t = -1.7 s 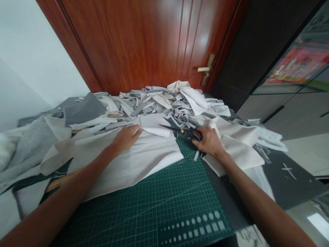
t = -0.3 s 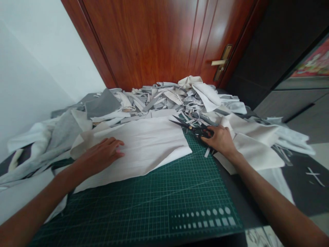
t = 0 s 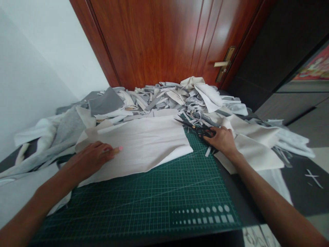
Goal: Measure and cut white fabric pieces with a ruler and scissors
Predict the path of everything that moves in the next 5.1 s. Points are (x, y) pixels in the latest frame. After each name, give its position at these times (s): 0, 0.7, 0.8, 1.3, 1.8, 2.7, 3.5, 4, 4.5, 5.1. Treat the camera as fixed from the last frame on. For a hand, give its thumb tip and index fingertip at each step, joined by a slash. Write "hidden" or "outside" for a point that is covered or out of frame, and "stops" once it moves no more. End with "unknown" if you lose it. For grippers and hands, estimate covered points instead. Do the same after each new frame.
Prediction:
black tailor scissors: (198, 129) (200, 129) (201, 130) (207, 134) stops
wooden ruler: (115, 151) (115, 161) (114, 158) (115, 159) (94, 151) (1, 120) (168, 164) (158, 161) (161, 167) (166, 164)
large white fabric sheet: (140, 146) (140, 146) (140, 146) (140, 146) (145, 148) (151, 151) (155, 160) stops
small pink tailor's chalk: (121, 149) (121, 149) (121, 149) (121, 149) (121, 149) (134, 160) (187, 138) (182, 140) (181, 143) (180, 145)
left hand: (111, 156)/(120, 152) (115, 160)/(111, 163) (121, 156)/(120, 155) (124, 158)/(123, 153) unknown
right hand: (203, 135)/(208, 133) (204, 135)/(211, 133) (206, 136)/(214, 136) (213, 132)/(213, 128) (186, 162)/(186, 165) (135, 163)/(137, 161) (186, 138)/(187, 139) (182, 142)/(181, 145) (179, 144)/(184, 153) (179, 146)/(184, 154)

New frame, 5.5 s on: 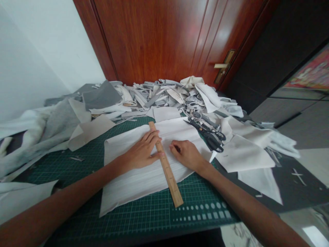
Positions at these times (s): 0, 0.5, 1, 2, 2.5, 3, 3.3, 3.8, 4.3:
small pink tailor's chalk: (171, 146) (162, 148) (166, 155) (171, 165) (158, 131) (157, 132) (163, 143) (171, 160) (157, 126)
left hand: (163, 153)/(162, 142) (160, 150)/(162, 138) (160, 150)/(162, 137) (161, 151)/(161, 135) (161, 152)/(156, 134) (162, 151)/(156, 133) (161, 151)/(156, 133) (161, 151)/(157, 134) (160, 148)/(156, 134)
right hand: (170, 147)/(173, 153) (163, 146)/(166, 149) (164, 152)/(169, 158) (170, 161)/(172, 166) (158, 128)/(161, 130) (156, 129)/(160, 132) (161, 141)/(164, 146) (170, 156)/(175, 164) (156, 123)/(159, 126)

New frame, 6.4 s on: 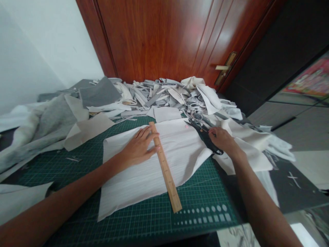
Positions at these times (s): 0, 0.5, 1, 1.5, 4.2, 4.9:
black tailor scissors: (204, 135) (207, 132) (209, 115) (207, 115) (194, 225) (197, 228)
right hand: (211, 133)/(208, 133) (213, 144)/(212, 140) (211, 142)/(214, 138) (214, 140)/(212, 140) outside outside

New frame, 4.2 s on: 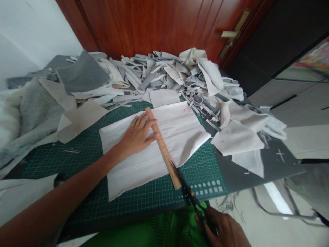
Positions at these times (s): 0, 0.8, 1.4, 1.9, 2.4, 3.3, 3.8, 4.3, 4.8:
black tailor scissors: (191, 196) (193, 197) (193, 195) (192, 194) (191, 193) (196, 199) (197, 199) (199, 198) (199, 195)
wooden ruler: (163, 148) (163, 147) (163, 147) (163, 148) (163, 148) (168, 155) stops
large white fabric sheet: (153, 145) (153, 145) (153, 145) (153, 145) (153, 145) (153, 145) (156, 147) (157, 150) (158, 152)
left hand: (158, 134)/(156, 123) (158, 134)/(156, 123) (158, 134)/(156, 123) (158, 134)/(156, 123) (157, 134)/(155, 123) (196, 165)/(186, 156) (196, 155)/(187, 153) (197, 157)/(190, 154) (202, 159)/(194, 153)
right hand: (198, 217)/(202, 221) (201, 214)/(209, 227) (196, 217)/(212, 237) unknown

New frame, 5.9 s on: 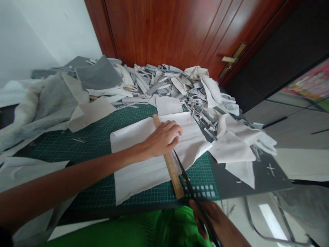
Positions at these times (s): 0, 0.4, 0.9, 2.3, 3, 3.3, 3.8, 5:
black tailor scissors: (191, 189) (191, 189) (191, 188) (192, 186) (187, 175) (187, 174) (187, 174) (186, 178)
left hand: (179, 137)/(181, 138) (161, 146)/(163, 136) stops
right hand: (191, 200)/(197, 222) (189, 197)/(195, 222) (188, 201)/(198, 225) (194, 199)/(199, 221) (186, 186)/(197, 210) (185, 186)/(198, 210) (186, 184)/(200, 210) (181, 185)/(197, 212)

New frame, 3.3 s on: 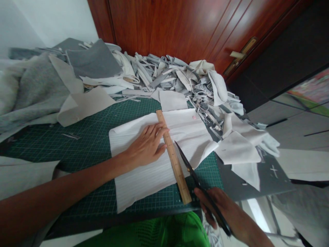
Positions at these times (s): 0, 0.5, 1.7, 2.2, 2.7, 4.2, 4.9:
black tailor scissors: (195, 177) (195, 176) (192, 180) (193, 180) (189, 170) (188, 168) (187, 165)
right hand: (194, 190)/(207, 216) (196, 189)/(209, 216) (188, 189)/(206, 218) (194, 191)/(204, 220) (189, 178)/(196, 204) (185, 179)/(198, 205) (186, 173)/(194, 198)

